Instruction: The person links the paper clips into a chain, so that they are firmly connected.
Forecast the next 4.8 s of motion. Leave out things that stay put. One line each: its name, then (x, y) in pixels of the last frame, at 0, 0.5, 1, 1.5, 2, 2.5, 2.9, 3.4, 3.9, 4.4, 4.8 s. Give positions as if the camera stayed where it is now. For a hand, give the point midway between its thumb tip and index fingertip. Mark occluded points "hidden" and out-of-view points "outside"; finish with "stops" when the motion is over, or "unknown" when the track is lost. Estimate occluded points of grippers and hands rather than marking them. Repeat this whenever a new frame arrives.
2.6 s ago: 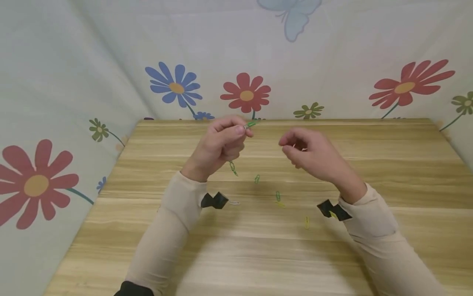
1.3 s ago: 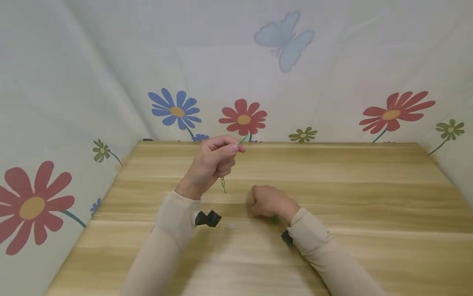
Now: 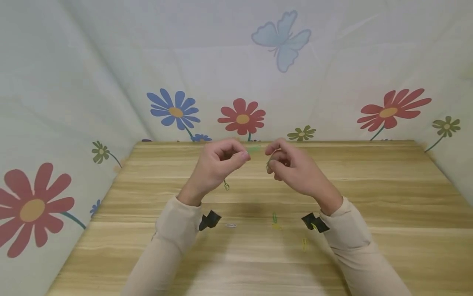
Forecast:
paper clip chain: (225, 182) (243, 164) (245, 165) (239, 170) (232, 189) (245, 194) (258, 201) (242, 193) (225, 175) (223, 164) (229, 170)
green paper clip: (268, 166) (270, 155) (267, 158) (263, 163) (274, 162) (276, 165) (271, 170) (250, 153) (228, 136) (224, 129) (236, 136)
green paper clip: (274, 218) (274, 218) (274, 218) (274, 218) (274, 218) (274, 218) (274, 218) (274, 218) (274, 218) (277, 203) (279, 189)
left hand: (243, 158) (249, 169) (250, 170) (252, 168) (250, 170) (261, 179) (261, 180) (242, 165) (222, 148) (220, 140) (228, 146)
right hand: (263, 160) (271, 155) (267, 158) (258, 162) (274, 163) (278, 163) (272, 168) (277, 166) (271, 203) (268, 213) (267, 188)

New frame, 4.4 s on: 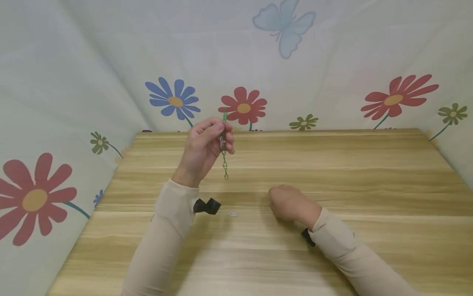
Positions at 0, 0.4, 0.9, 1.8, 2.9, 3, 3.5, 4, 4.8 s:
paper clip chain: (224, 155) (229, 161) (242, 184) (245, 190) (244, 188) (240, 183) (241, 169) (240, 166) (235, 166)
green paper clip: (225, 118) (236, 125) (268, 152) (277, 163) hidden hidden hidden hidden hidden
green paper clip: (279, 191) (281, 177) (284, 157) (288, 155) (261, 149) (255, 141) (242, 132) (241, 128) (237, 125)
left hand: (221, 130) (229, 136) (255, 162) (263, 172) (256, 158) (251, 154) (239, 142) (239, 140) (234, 135)
right hand: (269, 203) (268, 178) (283, 155) (287, 152) (277, 165) (274, 176) (275, 209) (275, 218) (272, 212)

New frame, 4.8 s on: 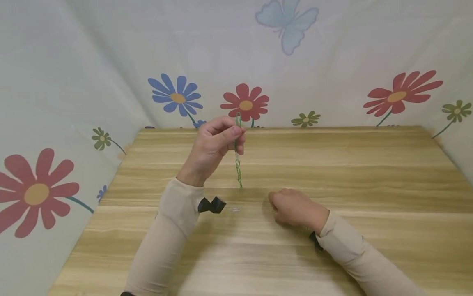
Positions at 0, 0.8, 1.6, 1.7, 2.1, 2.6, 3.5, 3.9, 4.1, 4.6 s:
paper clip chain: (237, 162) (243, 167) (259, 188) (259, 189) (259, 190) (256, 188) (250, 194) (237, 186) (236, 180) (230, 164)
green paper clip: (239, 121) (247, 127) (281, 157) (283, 161) (284, 162) (279, 159) hidden hidden hidden hidden
yellow paper clip: hidden (276, 181) (296, 160) (295, 161) (289, 159) (292, 157) (279, 160) (260, 139) (247, 131) (233, 114)
yellow paper clip: (307, 228) (307, 228) (307, 228) (307, 228) (307, 228) (307, 228) (307, 228) (307, 228) (307, 228) (301, 211)
left hand: (236, 132) (242, 138) (270, 166) (271, 169) (271, 169) (266, 167) (266, 168) (251, 151) (243, 142) (230, 128)
right hand: (273, 209) (268, 182) (294, 159) (294, 161) (288, 159) (292, 158) (294, 165) (301, 194) (303, 221) (298, 228)

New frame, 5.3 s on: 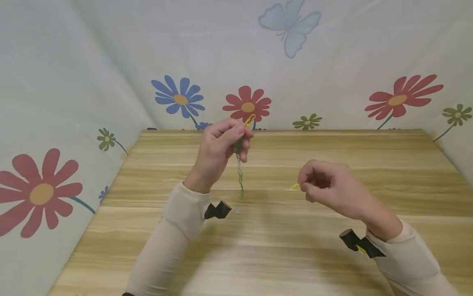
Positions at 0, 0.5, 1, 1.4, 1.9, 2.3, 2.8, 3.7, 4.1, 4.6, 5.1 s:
paper clip chain: (239, 167) (245, 184) (250, 189) (252, 194) (262, 190) (275, 189) (222, 178) (214, 161) (218, 163) (231, 170) (241, 177)
yellow paper clip: (250, 120) (276, 145) (285, 156) (289, 162) (293, 156) (281, 166) hidden hidden hidden hidden hidden
yellow paper clip: (296, 187) (287, 155) (293, 152) (297, 157) (307, 148) (293, 155) (242, 131) (212, 104) (228, 113) (249, 128) (265, 139)
white paper clip: (237, 211) (237, 211) (237, 211) (237, 211) (237, 211) (237, 211) (237, 211) hidden hidden (266, 150) (274, 138)
left hand: (243, 135) (265, 155) (274, 163) (278, 169) (285, 169) (277, 165) (230, 137) (207, 114) (217, 122) (237, 131) (253, 142)
right hand: (295, 187) (290, 156) (295, 151) (300, 149) (308, 141) (296, 148) (271, 156) (233, 211) (236, 206) (259, 153) (270, 142)

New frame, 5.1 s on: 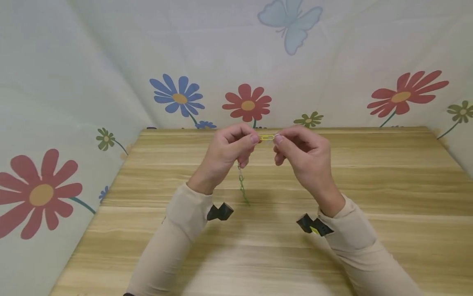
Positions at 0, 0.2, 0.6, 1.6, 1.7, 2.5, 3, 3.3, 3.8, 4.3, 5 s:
paper clip chain: (241, 177) (244, 180) (243, 179) (346, 139) (351, 139) (349, 157) (309, 176) (310, 169) (317, 161) (318, 175) (288, 186)
yellow paper clip: (265, 138) (265, 137) (267, 139) (415, 102) (424, 103) hidden hidden hidden hidden hidden hidden
white paper clip: (274, 136) (275, 136) (279, 135) (438, 93) (432, 95) (391, 107) (317, 138) (313, 139) (325, 142) (315, 144) (276, 160)
left hand: (252, 141) (253, 142) (256, 145) (287, 177) (287, 176) (273, 159) (262, 144) (256, 136) (260, 140) (266, 148) (270, 146)
right hand: (270, 141) (271, 141) (276, 138) (422, 99) unknown

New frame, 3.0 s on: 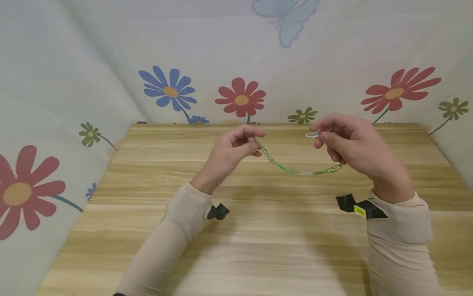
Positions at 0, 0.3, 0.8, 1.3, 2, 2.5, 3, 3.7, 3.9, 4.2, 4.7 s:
paper clip chain: (305, 173) (305, 167) (313, 158) (313, 172) (283, 185) (282, 184) (282, 179) (279, 191) (280, 184) (277, 190) (275, 193)
white paper clip: (313, 135) (309, 136) (321, 139) (311, 142) (270, 157) (268, 159) (271, 157) (270, 161) (271, 160) (272, 158) (273, 156)
left hand: (257, 141) (250, 132) (255, 137) (261, 145) (264, 143) (262, 147) (260, 146) (266, 150) (266, 151) (268, 149) (270, 146)
right hand: (310, 134) (308, 134) (321, 136) (309, 139) (270, 157) (268, 160) (271, 157) (270, 162) (269, 162) (270, 159) (271, 153)

